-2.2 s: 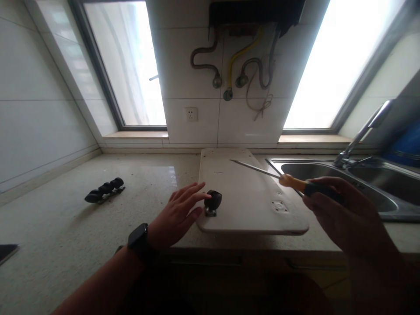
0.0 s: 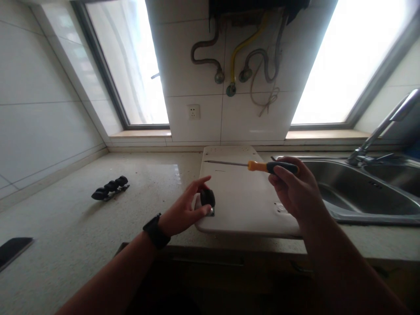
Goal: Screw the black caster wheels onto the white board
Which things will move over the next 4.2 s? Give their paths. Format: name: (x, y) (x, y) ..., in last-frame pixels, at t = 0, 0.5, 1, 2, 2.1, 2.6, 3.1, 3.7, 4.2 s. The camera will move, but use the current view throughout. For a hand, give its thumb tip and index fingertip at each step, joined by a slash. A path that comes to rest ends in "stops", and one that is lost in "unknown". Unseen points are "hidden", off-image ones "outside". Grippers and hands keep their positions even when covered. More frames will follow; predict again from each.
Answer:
screwdriver with orange and black handle: (256, 166) (269, 160) (208, 159) (198, 171) (198, 171) (182, 172) (179, 177) (162, 187) (170, 177)
black caster wheel: (207, 200) (201, 202) (183, 198) (182, 201) (181, 201) (181, 201) (181, 204) (179, 209) (176, 204)
left hand: (209, 207)/(212, 180) (206, 208)/(200, 193) (186, 203)/(183, 191) (179, 201)/(181, 193) (179, 201)/(181, 194) (178, 200)/(182, 193) (174, 199)/(181, 196) (171, 194)/(180, 195) (185, 201)/(184, 198)
right hand: (273, 167)/(281, 162) (288, 147)/(307, 131) (213, 138)/(216, 124) (203, 157)/(207, 139) (203, 158)/(207, 140) (178, 163)/(176, 144) (180, 171)/(179, 154) (168, 184)/(143, 172) (156, 188)/(159, 167)

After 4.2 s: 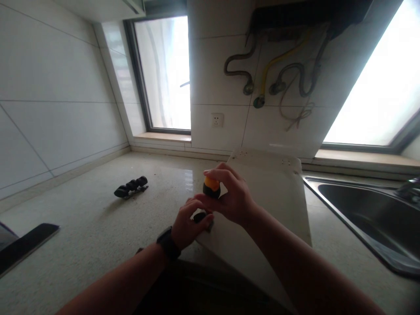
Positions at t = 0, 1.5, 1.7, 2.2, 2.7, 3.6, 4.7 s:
screwdriver with orange and black handle: (211, 191) (200, 200) (202, 205) (206, 211) (199, 211) (201, 206) (207, 189)
left hand: (211, 215)/(209, 212) (210, 219)/(211, 224) (209, 221)/(212, 220) (210, 221)/(214, 216) unknown
right hand: (195, 201)/(202, 179) (206, 210)/(197, 192) (194, 224)/(196, 198) (209, 235)/(186, 193) (192, 229)/(183, 202) (199, 220)/(189, 196) (197, 201)/(198, 174)

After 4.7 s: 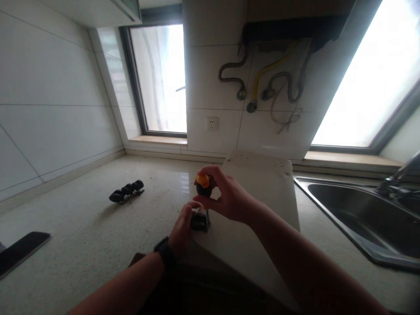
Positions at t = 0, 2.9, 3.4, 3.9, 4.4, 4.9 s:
screwdriver with orange and black handle: (205, 191) (221, 181) (218, 182) (218, 183) (220, 182) (217, 182)
right hand: (196, 203)/(196, 177) (231, 171)/(224, 167) (212, 173)/(226, 163) (225, 170)/(217, 165) (226, 173)/(221, 166) (214, 172)/(220, 164)

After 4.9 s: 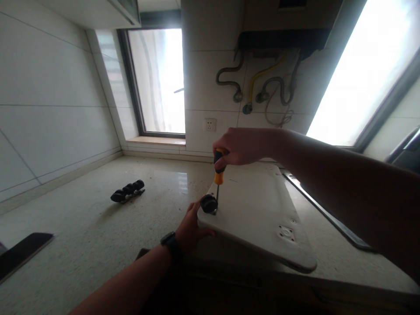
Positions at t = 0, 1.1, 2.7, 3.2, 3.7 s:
screwdriver with orange and black handle: (219, 178) (221, 174) hidden (321, 225) hidden
white board: (251, 210) (253, 206) (257, 207) (261, 207) (261, 206)
left hand: (218, 236)/(209, 198) (217, 234)/(208, 200) (207, 218)/(211, 206) (206, 226)/(214, 212) (213, 234)/(218, 216)
right hand: (216, 169)/(221, 161) (215, 169)/(216, 152) unknown

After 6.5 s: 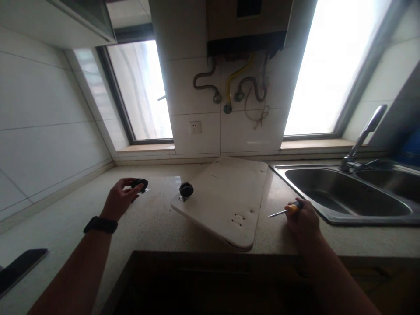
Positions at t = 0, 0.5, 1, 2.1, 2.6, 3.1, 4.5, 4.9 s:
black caster wheel: (140, 186) (184, 199) (228, 212) (238, 211) (238, 208) (241, 208) (243, 211) (244, 211)
left hand: (142, 186)/(136, 181) (185, 200)/(179, 192) (231, 211)/(220, 204) (235, 219)/(241, 200) (227, 210)/(241, 198) (238, 215)/(247, 200) (237, 216)/(249, 203) (239, 216)/(250, 205)

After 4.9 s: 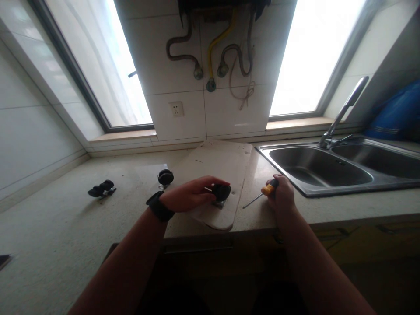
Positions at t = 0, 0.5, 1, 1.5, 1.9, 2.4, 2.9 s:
screwdriver with orange and black handle: (266, 190) (266, 190) (266, 190) (267, 190) (271, 194) (248, 213) (242, 224)
left hand: (217, 198)/(229, 186) (217, 199)/(230, 186) (217, 199)/(228, 185) (216, 194)/(225, 182) (196, 203)/(203, 198) (205, 226)/(208, 202) (206, 230)/(208, 210)
right hand: (278, 172)/(274, 172) (278, 172)/(273, 173) (279, 172)/(273, 173) (278, 172)/(273, 174) (275, 173)/(272, 176) (238, 218)/(232, 207) (237, 230)/(223, 217)

